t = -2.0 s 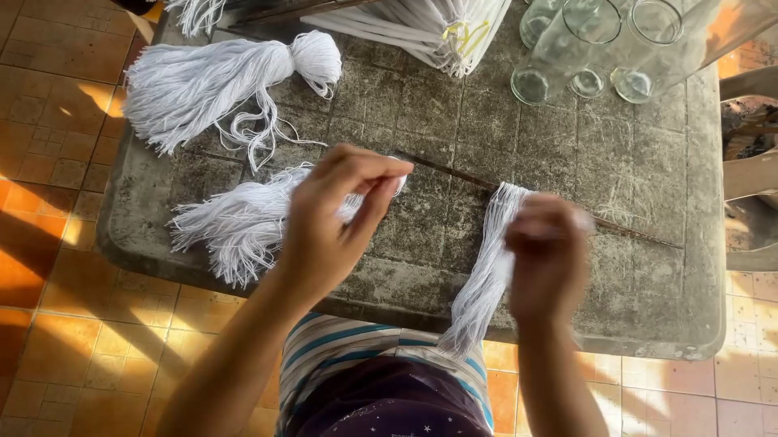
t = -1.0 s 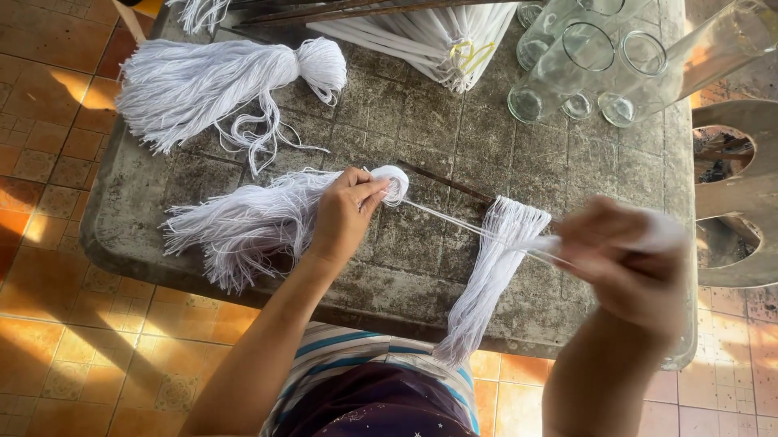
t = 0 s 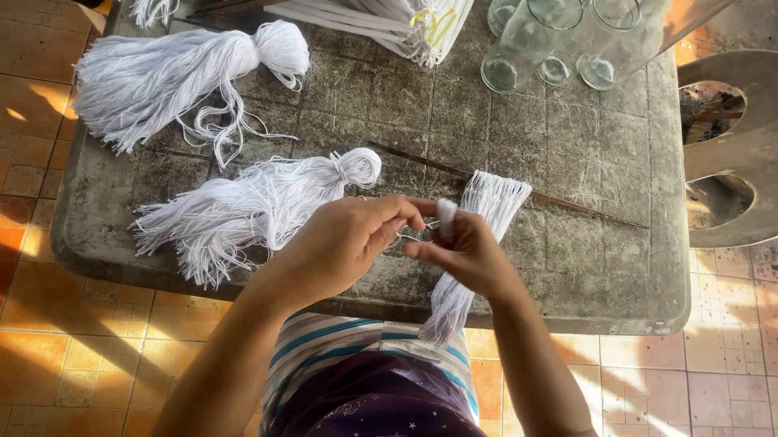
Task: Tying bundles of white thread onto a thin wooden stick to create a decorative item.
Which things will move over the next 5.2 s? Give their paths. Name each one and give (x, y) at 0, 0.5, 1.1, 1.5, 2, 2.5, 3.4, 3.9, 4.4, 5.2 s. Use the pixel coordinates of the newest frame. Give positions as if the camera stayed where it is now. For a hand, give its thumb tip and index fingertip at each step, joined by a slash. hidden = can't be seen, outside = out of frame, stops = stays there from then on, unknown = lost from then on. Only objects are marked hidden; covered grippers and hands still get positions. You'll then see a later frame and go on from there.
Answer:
small bunch of white thread loops: (446, 216) (423, 232) (429, 229) (435, 227) (450, 217) (516, 219) (535, 199) (452, 207) (471, 219) (455, 210)
single white thread: (413, 235) (392, 224) (393, 237) (406, 230) (400, 241) (405, 225) (411, 206) (395, 218) (343, 247) (416, 222)
left hand: (399, 219)/(418, 222) (391, 231)/(406, 238) (396, 217)/(404, 222) (401, 236)/(400, 237) (392, 252)/(391, 254) (334, 244)/(347, 221) (365, 218)/(365, 219) (387, 229)/(376, 230) (395, 244)/(396, 236) (402, 218)/(398, 219)
right hand: (406, 254)/(408, 211) (379, 241)/(385, 248) (405, 240)/(394, 224) (405, 221)/(393, 217) (423, 210)/(410, 204) (577, 175)/(561, 164) (500, 180)/(496, 187) (397, 221)/(395, 212) (411, 247)/(414, 239) (407, 229)/(416, 226)

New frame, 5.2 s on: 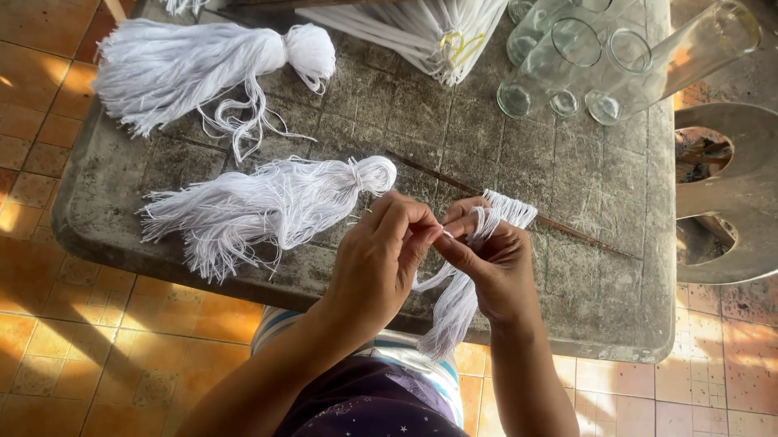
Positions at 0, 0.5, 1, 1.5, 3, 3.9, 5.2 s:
small bunch of white thread loops: (483, 225) (480, 225) (428, 265) (425, 266) (425, 248) (422, 244) (424, 251)
single white thread: (445, 233) (448, 228) (425, 231) (412, 222) (376, 240) (384, 246) (388, 248)
left hand: (434, 227)/(430, 228) (442, 233)/(442, 229) (417, 215)/(418, 219) (399, 207)/(402, 212) unknown
right hand: (434, 238)/(441, 236) (448, 233)/(444, 240) (449, 230)/(429, 233) (422, 232)/(420, 231) (420, 182)/(409, 194) (397, 188)/(390, 184) (408, 183)/(407, 191)

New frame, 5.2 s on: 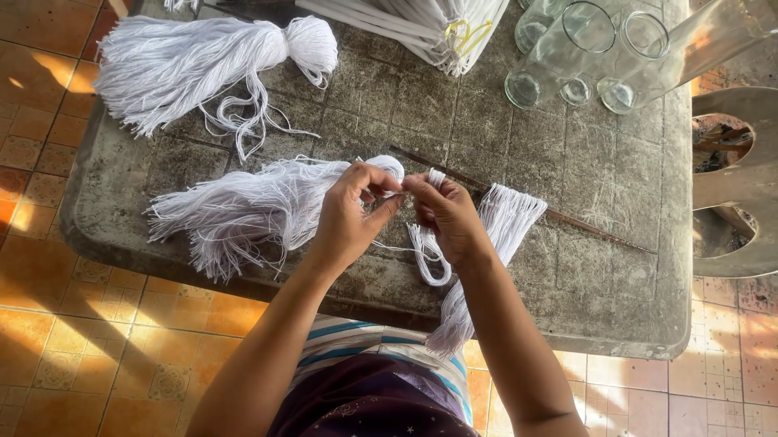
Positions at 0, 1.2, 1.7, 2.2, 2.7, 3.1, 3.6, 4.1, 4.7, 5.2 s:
small bunch of white thread loops: (428, 249) (488, 214) (457, 218) (455, 235) (452, 239) (455, 236) (457, 237) (533, 226) (478, 226) (467, 239)
single white thread: (399, 192) (438, 232) (424, 212) (432, 215) (430, 218) (435, 216) (433, 218) (433, 210) (424, 228) (425, 226)
left hand: (400, 197)/(393, 190) (409, 230)/(429, 229) (417, 231)/(424, 238) (426, 248)/(423, 256) (417, 242)/(419, 246) (417, 252)/(419, 251) (427, 231)/(418, 212) (351, 211)/(368, 216) (413, 228)/(421, 224) (414, 214)/(411, 215)
right hand: (411, 180)/(411, 188) (441, 238)/(450, 202) (422, 226)/(421, 225) (428, 234)/(415, 226) (431, 241)/(420, 249) (421, 235)/(413, 237) (411, 241)/(417, 252) (530, 203)/(546, 211) (433, 239)/(436, 228) (523, 177)/(523, 205)

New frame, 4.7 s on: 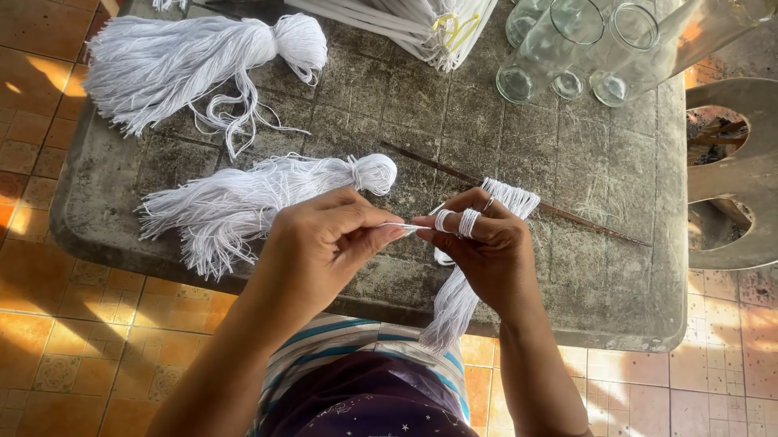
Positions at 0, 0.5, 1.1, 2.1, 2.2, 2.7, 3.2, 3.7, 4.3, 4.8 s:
small bunch of white thread loops: (464, 223) (455, 236) (472, 202) (493, 247) (504, 239) (494, 209) (482, 225) (474, 220) (455, 219) (462, 231)
single white thread: (408, 226) (410, 224) (412, 226) (389, 245) (378, 247) (394, 238) (439, 230) (427, 231) (413, 232) (414, 225)
left hand: (396, 226)/(403, 221) (395, 212)/(392, 213) (403, 253)/(409, 257) (434, 255)/(438, 248) (424, 249)/(429, 241) (437, 278)/(444, 271) (423, 222)/(426, 223) (435, 230)/(448, 225) (401, 218)/(399, 211) (400, 212)/(397, 199)
right hand: (420, 237)/(423, 226) (509, 173)/(509, 201) (409, 220)/(409, 209) (437, 256)/(429, 247) (443, 263)/(435, 251) (439, 222)/(445, 222) (428, 236)/(436, 234) (449, 230)/(440, 231) (434, 224)/(423, 231) (423, 236)/(423, 236)

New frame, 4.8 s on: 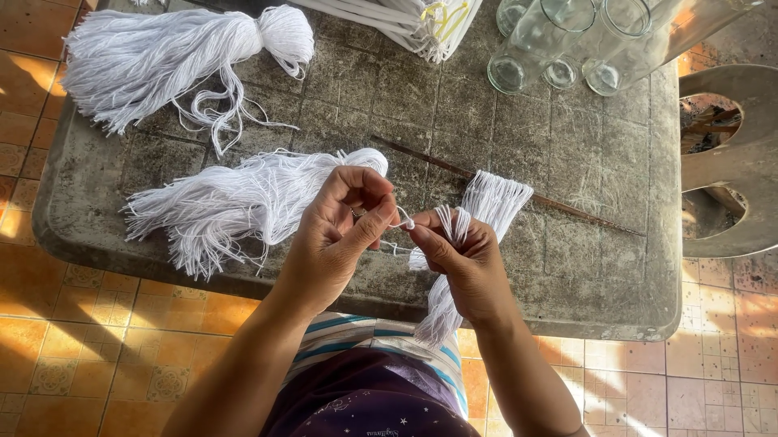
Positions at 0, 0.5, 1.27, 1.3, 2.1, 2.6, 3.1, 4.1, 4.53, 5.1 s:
small bunch of white thread loops: (453, 225) (460, 227) (440, 220) (442, 218) (416, 231) (412, 244) (434, 218) (414, 243) (477, 300) (581, 325)
left hand: (389, 207)/(386, 193) (377, 208)/(374, 191) (393, 219)/(393, 216) (391, 220)/(392, 214) (397, 222)/(399, 213) (394, 207)/(403, 192) (413, 249)/(411, 254) (363, 263)/(366, 288) (381, 220)/(388, 206) (478, 185)/(484, 174)
right hand: (414, 230)/(415, 230) (411, 224)/(412, 223) (393, 225)/(399, 227) (393, 226)/(400, 227) (411, 229)/(414, 237) (422, 224)/(406, 238) (465, 187)/(418, 164) (457, 238)/(447, 241) (565, 325)/(557, 337) (686, 329)/(675, 333)

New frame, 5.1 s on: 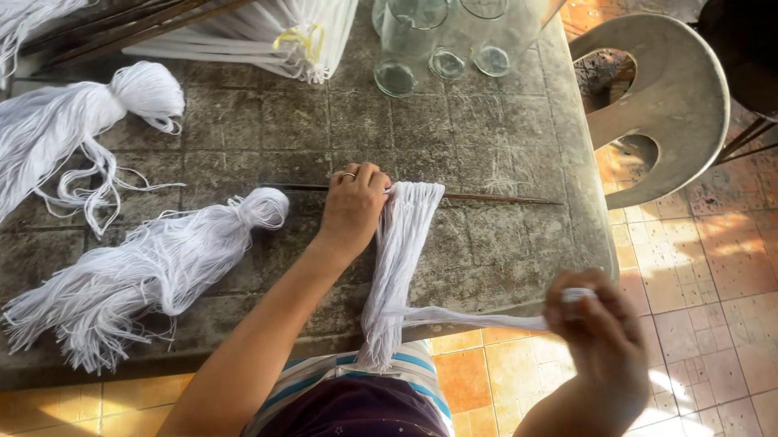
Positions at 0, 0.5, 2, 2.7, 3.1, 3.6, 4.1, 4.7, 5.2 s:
thin wooden stick with white threads: (416, 193) (382, 220) (423, 181) (415, 192) stops
small bunch of white thread loops: (486, 320) (565, 226) hidden hidden hidden hidden hidden hidden hidden
single white thread: hidden hidden hidden hidden hidden (230, 269) (285, 350) (281, 276) (304, 267)
left hand: (383, 196)/(385, 185) (327, 235)/(314, 219) (400, 181)/(392, 176) (214, 238)/(222, 229) (213, 244)/(213, 234) (206, 243)/(212, 229) (233, 271)/(282, 242) (265, 275)/(273, 264) (271, 285)/(304, 278)
right hand: (576, 299)/(568, 305) (585, 221)/(564, 223) (361, 331)/(364, 337) (315, 261)/(317, 251) (237, 239)/(244, 225) (318, 302)/(330, 310) (262, 269)/(254, 266) (267, 311)/(259, 253) (294, 281)/(293, 299)

